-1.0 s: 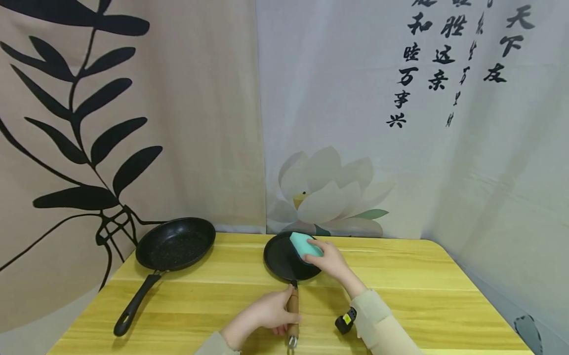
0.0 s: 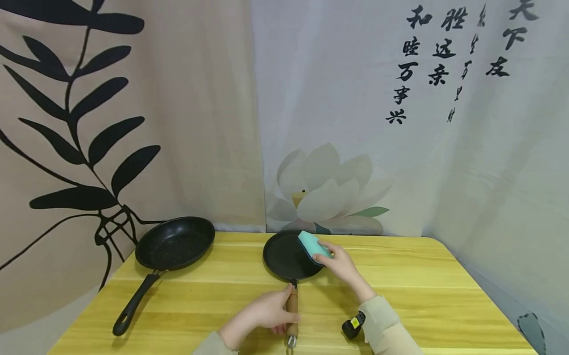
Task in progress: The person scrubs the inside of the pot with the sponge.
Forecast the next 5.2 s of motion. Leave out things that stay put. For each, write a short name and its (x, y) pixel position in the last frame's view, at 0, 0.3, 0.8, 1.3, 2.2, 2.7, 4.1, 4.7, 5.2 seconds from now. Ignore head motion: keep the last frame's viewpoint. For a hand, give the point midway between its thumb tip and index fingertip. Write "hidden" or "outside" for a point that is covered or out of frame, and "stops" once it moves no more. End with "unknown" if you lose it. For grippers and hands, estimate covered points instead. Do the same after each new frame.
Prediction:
teal sponge: (314, 247) (316, 246) (330, 247) (351, 248) (375, 243) (379, 243) (358, 232) (324, 225) (298, 225)
flat black pan with wooden handle: (291, 259) (293, 260) (308, 260) (327, 260) (352, 258) stops
left hand: (291, 299) (294, 300) (310, 300) (330, 301) (360, 297) (365, 295) (290, 279) (232, 264) (193, 256)
right hand: (309, 247) (312, 247) (329, 245) (349, 246) (372, 241) (377, 241) (356, 231) (324, 224) (296, 223)

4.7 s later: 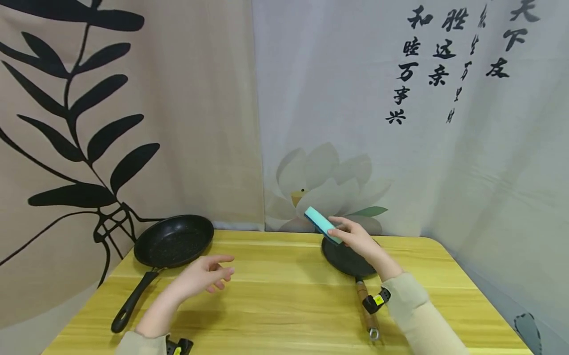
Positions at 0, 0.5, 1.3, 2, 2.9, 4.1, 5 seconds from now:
teal sponge: (323, 225) (297, 224) (256, 224) (227, 235) (214, 241) (248, 249) (276, 252)
black frying pan with black handle: (172, 246) (172, 246) (172, 246) (170, 246) (172, 246) (208, 249) (235, 253)
left hand: (230, 263) (191, 254) (141, 262) (142, 276) (142, 285) (178, 289) (210, 295)
right hand: (323, 223) (295, 222) (252, 225) (223, 236) (209, 245) (243, 253) (271, 256)

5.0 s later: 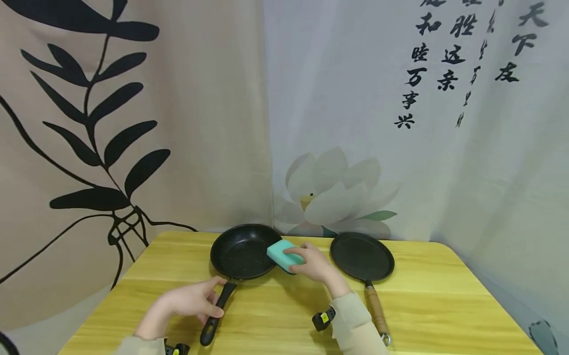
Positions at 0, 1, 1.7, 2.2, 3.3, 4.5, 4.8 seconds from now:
teal sponge: (285, 255) (304, 252) (315, 248) (315, 248) (306, 255) (297, 263) (295, 264)
black frying pan with black handle: (245, 255) (269, 257) (281, 255) stops
left hand: (221, 297) (254, 299) (271, 295) stops
right hand: (280, 259) (300, 257) (308, 252) (309, 251) (303, 257) (294, 262) (291, 261)

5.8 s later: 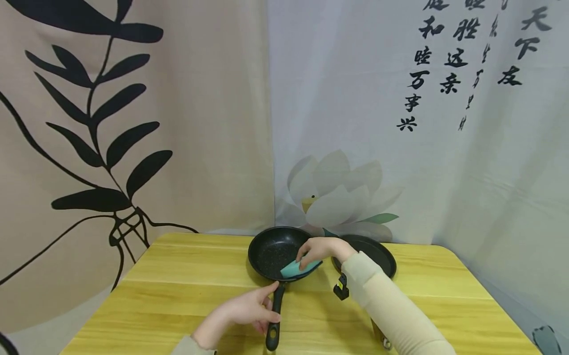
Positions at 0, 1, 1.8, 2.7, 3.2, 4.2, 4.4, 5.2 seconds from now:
teal sponge: (300, 268) (295, 269) (285, 268) (271, 263) (267, 257) (271, 241) (275, 240) (290, 240)
right hand: (292, 266) (285, 266) (273, 264) (259, 254) (258, 248) (264, 238) (267, 240) (284, 246)

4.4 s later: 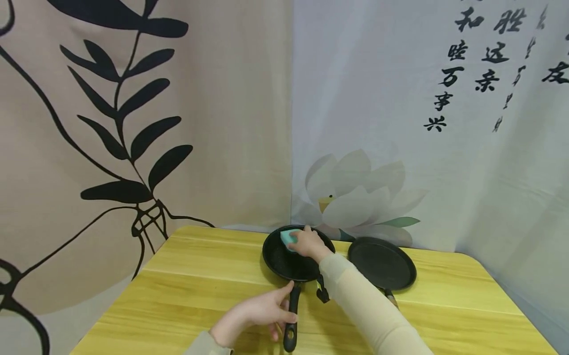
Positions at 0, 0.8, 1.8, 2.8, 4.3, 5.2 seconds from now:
teal sponge: (291, 239) (306, 240) (316, 244) (321, 244) (328, 262) (323, 269)
right hand: (283, 239) (300, 246) (310, 250) (315, 250) (320, 262) (314, 270)

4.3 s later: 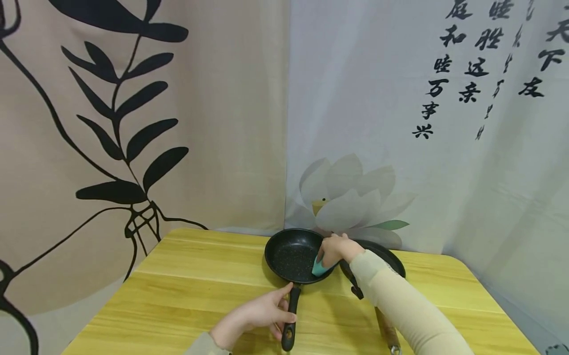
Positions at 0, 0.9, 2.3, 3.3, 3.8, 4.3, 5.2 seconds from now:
teal sponge: (321, 263) (316, 270) (305, 270) (290, 263) (289, 265) (288, 263) (289, 254)
right hand: (314, 264) (307, 271) (295, 268) (277, 260) (277, 264) (279, 267) (281, 258)

